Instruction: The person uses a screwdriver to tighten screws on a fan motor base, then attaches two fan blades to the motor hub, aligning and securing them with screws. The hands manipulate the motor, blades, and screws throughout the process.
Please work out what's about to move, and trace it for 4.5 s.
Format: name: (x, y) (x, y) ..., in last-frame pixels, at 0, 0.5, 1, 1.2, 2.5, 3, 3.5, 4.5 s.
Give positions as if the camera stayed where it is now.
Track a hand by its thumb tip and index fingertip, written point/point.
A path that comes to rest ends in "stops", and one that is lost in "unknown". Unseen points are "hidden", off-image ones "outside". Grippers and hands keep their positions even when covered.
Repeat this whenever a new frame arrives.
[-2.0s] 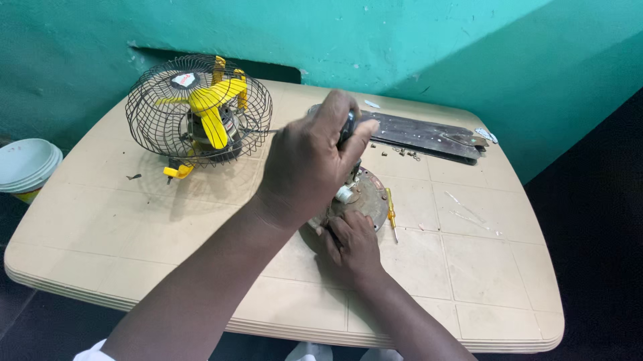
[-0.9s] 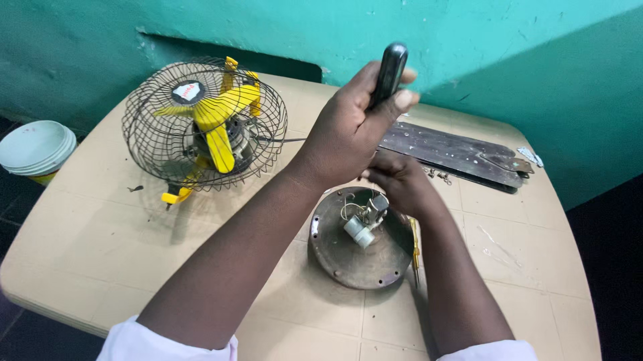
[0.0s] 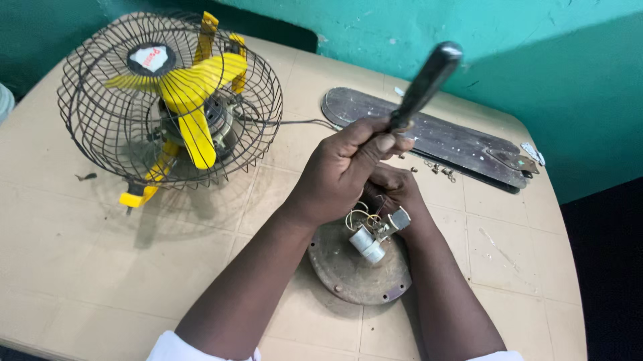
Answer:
long black-handled screwdriver: (404, 114) (403, 117) (408, 118) (407, 118) (431, 132) (411, 114) (416, 124) (416, 115)
left hand: (387, 141)/(405, 124) (385, 142)/(401, 133) (388, 149)/(385, 141) (387, 149)/(384, 138) (388, 161)/(400, 148) (386, 147)/(395, 138) (394, 160)/(379, 152) (380, 157)/(382, 149)
right hand: (354, 187)/(351, 178) (353, 188)/(352, 182) (359, 197)/(357, 197) (361, 197)/(358, 197) (360, 193)/(354, 185) (361, 198)/(352, 192) (376, 171)/(364, 168) (360, 203)/(353, 195)

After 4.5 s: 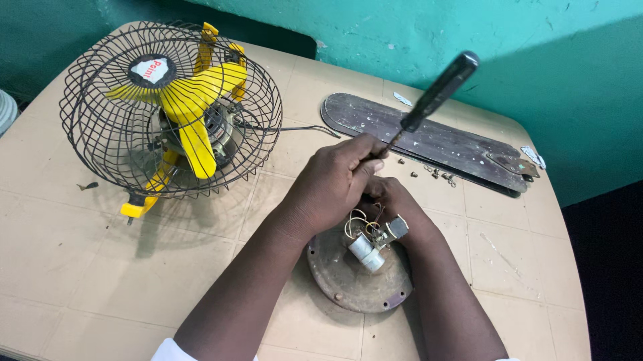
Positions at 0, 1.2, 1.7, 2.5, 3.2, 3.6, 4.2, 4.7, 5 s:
long black-handled screwdriver: (412, 121) (409, 121) (412, 138) (387, 126) (388, 129) (393, 129) (412, 146) (424, 130) (412, 100)
left hand: (377, 164)/(378, 156) (377, 160)/(367, 152) (382, 170)/(369, 166) (381, 161)/(381, 151) (380, 161)/(366, 157) (375, 160)/(377, 147) (389, 171)/(375, 172) (400, 174)/(381, 141) (373, 220)/(356, 190)
right hand: (357, 208)/(350, 200) (355, 203)/(353, 198) (366, 178)/(356, 178) (356, 184)/(343, 192) (366, 180)/(353, 184) (355, 194)/(347, 183) (357, 198)/(352, 186) (359, 190)/(350, 184) (357, 191)/(354, 188)

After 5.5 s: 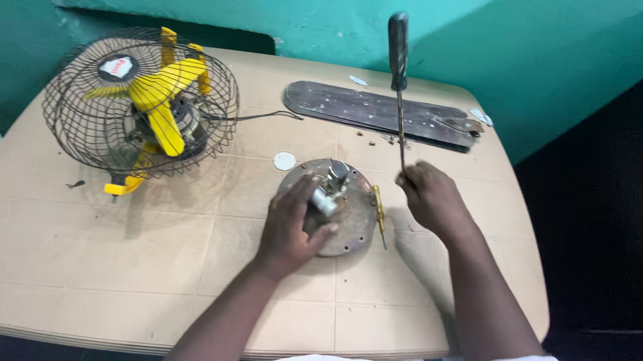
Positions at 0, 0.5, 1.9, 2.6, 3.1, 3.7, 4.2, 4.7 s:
long black-handled screwdriver: (399, 92) (426, 234) (461, 273) stops
left hand: (335, 229)/(314, 177) (295, 211)/(276, 185) (298, 205)/(278, 176) (354, 222)/(323, 181) (333, 205)/(330, 177) (328, 210)/(328, 202) (326, 220)/(329, 212) (327, 216)/(328, 209)
right hand: (400, 179)/(403, 182) (451, 285)/(461, 300) (368, 196)/(362, 176) (374, 193)/(366, 184) (370, 196)/(370, 181) (381, 193)/(377, 181) (374, 195)/(369, 187) (376, 195)/(370, 183)

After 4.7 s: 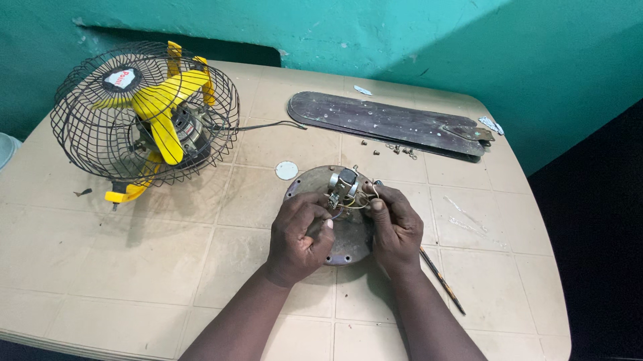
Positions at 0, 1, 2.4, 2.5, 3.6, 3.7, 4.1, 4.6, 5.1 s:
left hand: (326, 223)/(327, 216) (322, 223)/(325, 213) (338, 228)/(339, 217) (337, 228)/(339, 217) (335, 225)/(337, 213) (335, 225)/(337, 213) (335, 217)/(323, 203) (331, 210)/(324, 201) (333, 206)/(328, 201)
right hand: (375, 201)/(370, 190) (364, 216)/(356, 206) (372, 214)/(362, 201) (372, 212)/(365, 199) (375, 209)/(365, 197) (367, 212)/(363, 199) (362, 207)/(361, 204) (358, 210)/(353, 200) (360, 209)/(355, 205)

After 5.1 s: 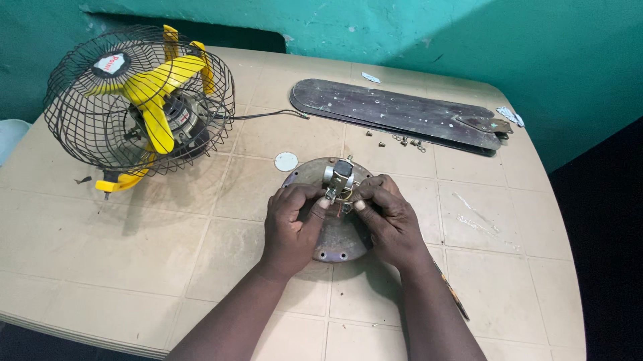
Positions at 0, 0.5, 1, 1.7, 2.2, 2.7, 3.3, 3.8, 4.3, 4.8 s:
right hand: (356, 205)/(351, 201) (352, 198)/(352, 200) (353, 205)/(351, 195) (358, 212)/(350, 197) (351, 202)/(353, 196) (345, 205)/(352, 200) (346, 207)/(353, 205) (345, 209)/(352, 207) (340, 214)/(343, 208) (343, 207)/(347, 205)

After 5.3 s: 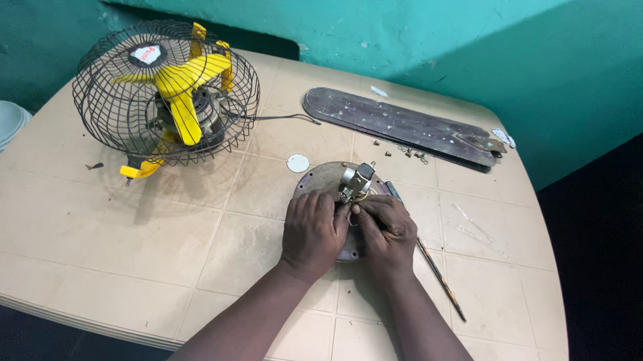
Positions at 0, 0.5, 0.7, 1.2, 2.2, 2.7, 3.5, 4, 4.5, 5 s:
left hand: (347, 208)/(332, 201) (313, 197)/(302, 173) (313, 202)/(304, 184) (306, 186)/(311, 175) (305, 186)/(310, 173) (293, 181)/(289, 192) (308, 179)/(314, 169) (311, 181)/(318, 173) (305, 178)/(318, 173) (304, 176)/(318, 171)
right hand: (357, 211)/(359, 205) (377, 197)/(376, 187) (399, 188)/(397, 183) (400, 214)/(405, 203) (403, 188)/(400, 180) (431, 189)/(432, 184) (388, 217)/(391, 188) (429, 176)/(438, 161) (446, 154)/(449, 135) (438, 157)/(464, 123)

